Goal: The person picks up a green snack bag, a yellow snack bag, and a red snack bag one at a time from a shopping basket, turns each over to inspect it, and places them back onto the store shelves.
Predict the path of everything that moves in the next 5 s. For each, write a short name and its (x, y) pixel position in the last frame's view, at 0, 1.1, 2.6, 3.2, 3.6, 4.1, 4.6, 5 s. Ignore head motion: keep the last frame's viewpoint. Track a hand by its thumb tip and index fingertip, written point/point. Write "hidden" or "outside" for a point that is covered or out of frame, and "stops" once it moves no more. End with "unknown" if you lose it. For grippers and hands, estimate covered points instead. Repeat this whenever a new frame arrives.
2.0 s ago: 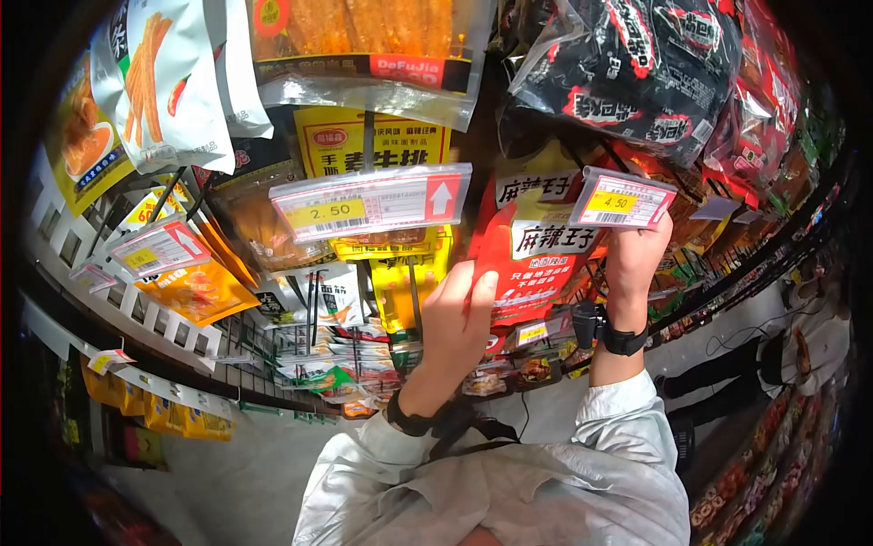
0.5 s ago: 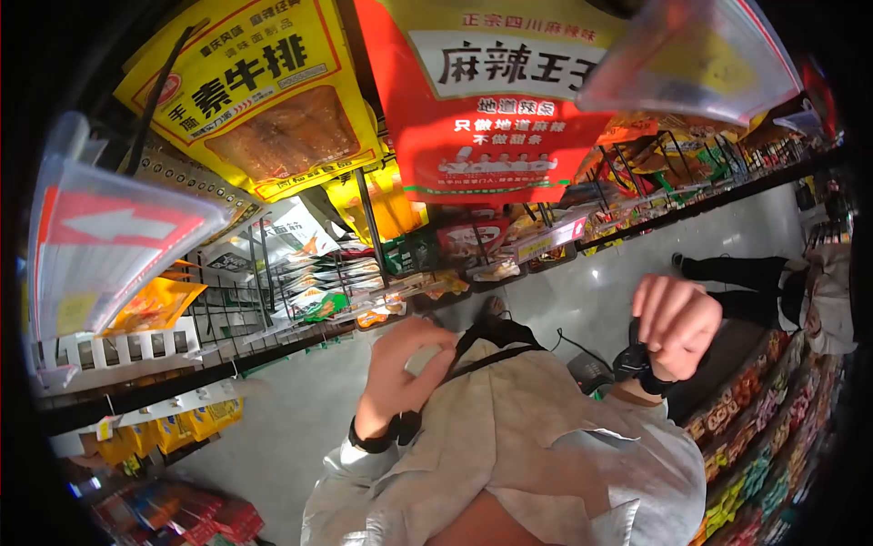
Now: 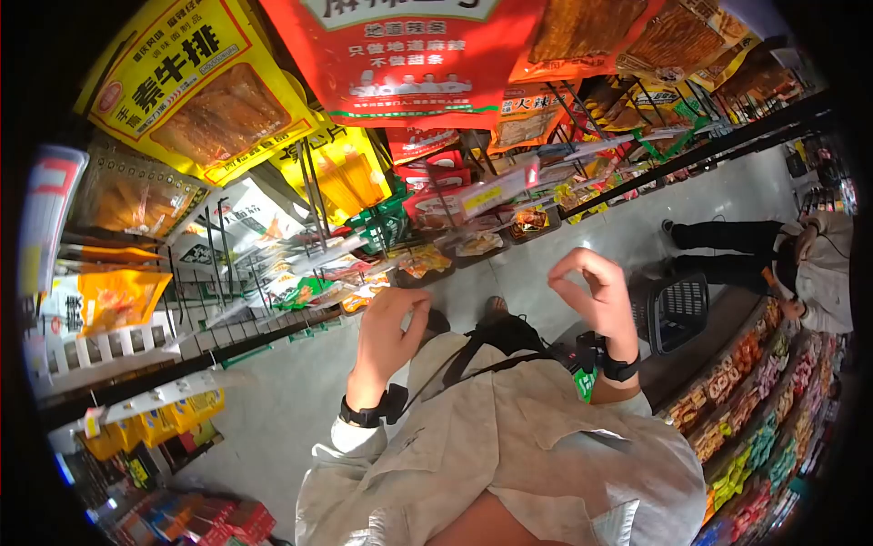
dark green snack bag: (585, 384) (585, 384) (591, 404) (546, 443) (460, 457) (469, 456) (468, 446) (430, 374)
left hand: (424, 306)/(424, 298) (508, 424)/(514, 415) (530, 456)/(531, 452) (516, 454)/(515, 434) (445, 467)/(439, 444) (459, 481)/(438, 458) (466, 454)/(450, 432) (412, 395)/(409, 374)
right hand: (557, 286)/(556, 277) (558, 387)/(557, 382) (574, 410)/(573, 411) (532, 470)/(538, 459) (499, 482)/(499, 460) (505, 467)/(502, 446) (487, 482)/(481, 465) (466, 375)/(470, 350)

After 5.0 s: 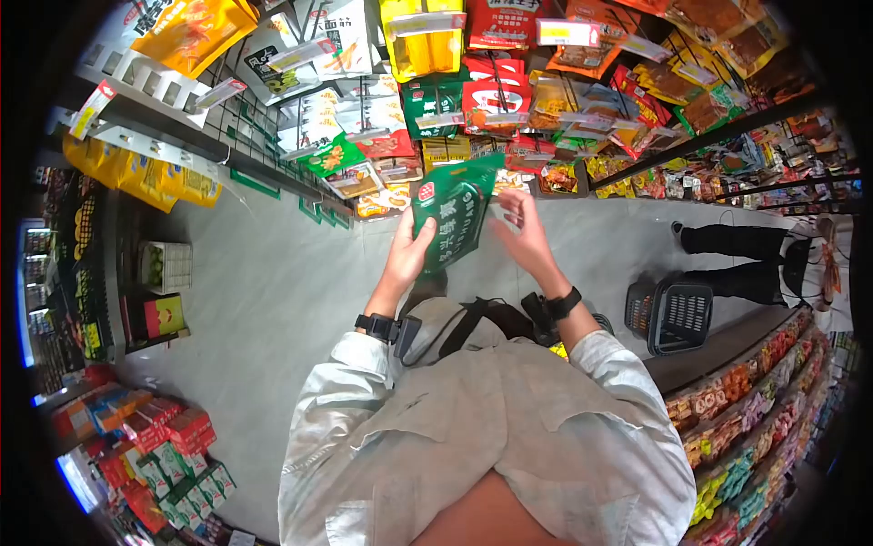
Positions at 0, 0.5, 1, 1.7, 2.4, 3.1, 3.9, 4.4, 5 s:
dark green snack bag: (454, 213) (431, 199) (445, 170) (439, 146) (443, 118) stops
left hand: (432, 218)/(434, 200) (400, 182)/(405, 186) (411, 151)/(417, 163) (413, 134)/(417, 143) (412, 116)/(419, 127) (359, 255)/(366, 257) (427, 294)/(426, 297) (501, 316)/(492, 315) (567, 360)/(565, 356)
right hand: (494, 219)/(504, 194) (458, 173)/(460, 182) (466, 138)/(470, 147) (467, 122)/(469, 130) (469, 133)/(469, 142) (544, 279)/(543, 280) (540, 387)/(534, 384) (518, 410)/(514, 407) (532, 415)/(530, 411)

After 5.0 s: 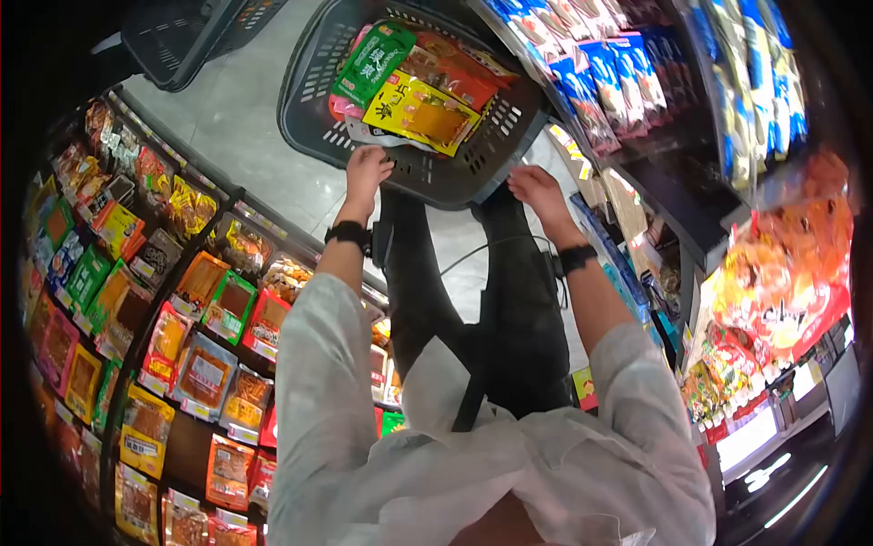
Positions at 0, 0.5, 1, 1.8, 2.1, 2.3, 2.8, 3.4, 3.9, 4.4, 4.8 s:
yellow snack bag with hand graphic: (421, 112) (433, 118) (421, 210) (406, 507) (425, 504) (429, 505) (403, 510) (468, 515) (401, 513) (405, 500) (387, 504)
left hand: (379, 151)/(379, 146) (390, 131)/(389, 135) (417, 291)/(411, 282) (426, 542)/(407, 523) (444, 527)/(421, 518) (444, 524)/(425, 517) (433, 524)/(430, 515) (477, 530)/(452, 520) (431, 537)/(423, 528) (448, 512)/(435, 505) (434, 526)/(424, 520)
right hand: (518, 173)/(512, 172) (545, 229)/(541, 225) (473, 260)/(485, 189) (445, 518)/(433, 506) (458, 520)/(438, 511) (455, 522)/(445, 513) (425, 522)/(419, 514) (460, 545)/(457, 543) (415, 521)/(408, 508) (434, 525)/(426, 517) (409, 520)/(405, 511)

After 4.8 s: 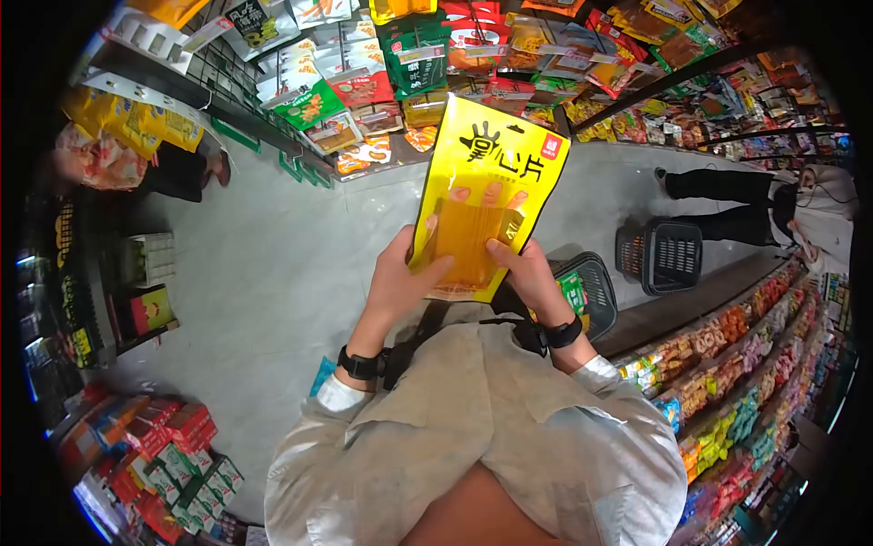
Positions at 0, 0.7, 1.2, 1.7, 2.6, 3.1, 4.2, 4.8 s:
yellow snack bag with hand graphic: (486, 199) (513, 227) (503, 236) (417, 252) (505, 189) (531, 158) (354, 70) (490, 124)
left hand: (447, 261)/(437, 234) (510, 273)/(486, 250) (491, 288)/(472, 253) (389, 303)/(377, 268) (492, 227)/(482, 202) (515, 192)/(499, 167) (406, 64)/(419, 52) (487, 146)/(436, 153)
right hand: (492, 244)/(482, 230) (527, 249)/(510, 236) (517, 263)/(508, 254) (420, 291)/(420, 281) (527, 219)/(515, 214) (548, 193)/(537, 186) (446, 81)/(423, 57) (526, 166)/(493, 147)

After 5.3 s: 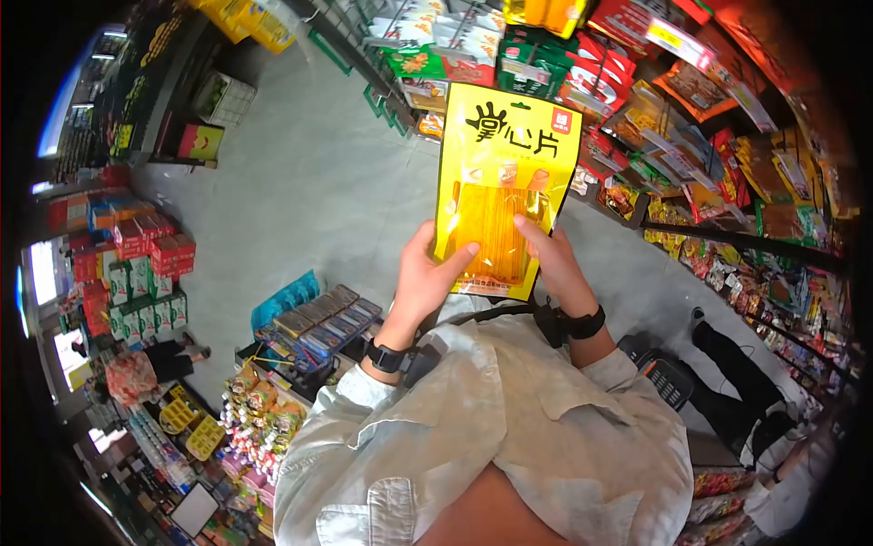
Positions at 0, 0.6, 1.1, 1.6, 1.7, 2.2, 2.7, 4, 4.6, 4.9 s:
yellow snack bag with hand graphic: (502, 192) (300, 203) (295, 168) (320, 131) (332, 132) (325, 192) (335, 224) (537, 357) (558, 146) (559, 112)
left hand: (472, 247)/(463, 228) (288, 248)/(287, 228) (282, 207)/(284, 191) (298, 168)/(301, 153) (301, 167)/(305, 152) (296, 202)/(307, 185) (296, 235)/(311, 212) (466, 374)/(493, 368) (492, 132)/(499, 125) (498, 108)/(500, 100)
right hand: (518, 218)/(510, 206) (302, 231)/(311, 220) (297, 187)/(303, 187) (316, 154)/(323, 144) (325, 158)/(335, 149) (295, 214)/(314, 202) (306, 250)/(327, 232) (500, 368)/(504, 357) (535, 176)/(542, 167) (549, 145)/(566, 140)

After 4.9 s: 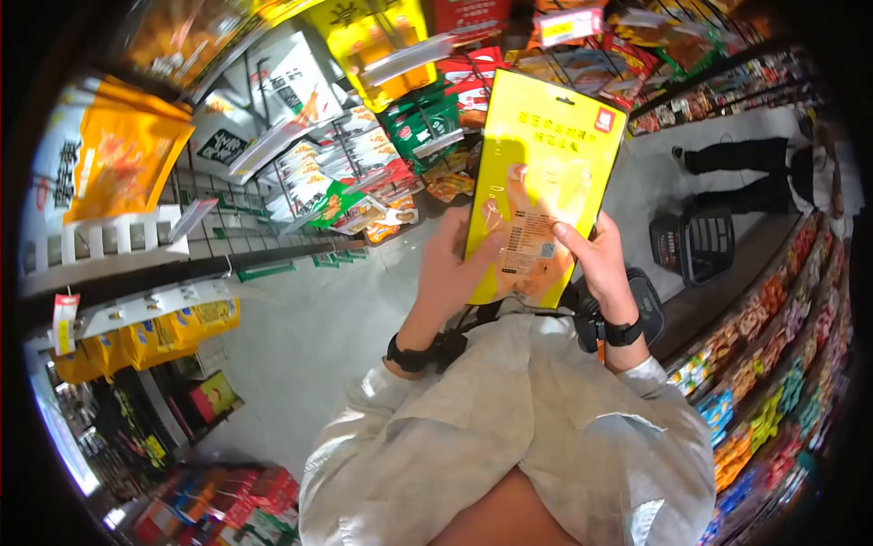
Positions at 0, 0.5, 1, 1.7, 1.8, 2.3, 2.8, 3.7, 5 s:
yellow snack bag with hand graphic: (540, 190) (625, 211) (643, 259) (573, 243) (547, 232) (431, 201) (415, 118) (406, 107) (393, 85)
left hand: (501, 237)/(488, 222) (594, 263)/(588, 255) (627, 305)/(620, 303) (538, 289)/(511, 260) (527, 291)/(501, 246) (420, 213)/(425, 202) (402, 146)/(398, 136) (384, 129)/(386, 125) (378, 94)/(374, 93)
right hand: (557, 225)/(558, 203) (643, 253)/(637, 229) (664, 286)/(650, 270) (593, 280)/(583, 248) (561, 282)/(556, 238) (494, 238)/(491, 214) (464, 92)/(461, 81) (444, 84)/(440, 72) (472, 98)/(469, 84)

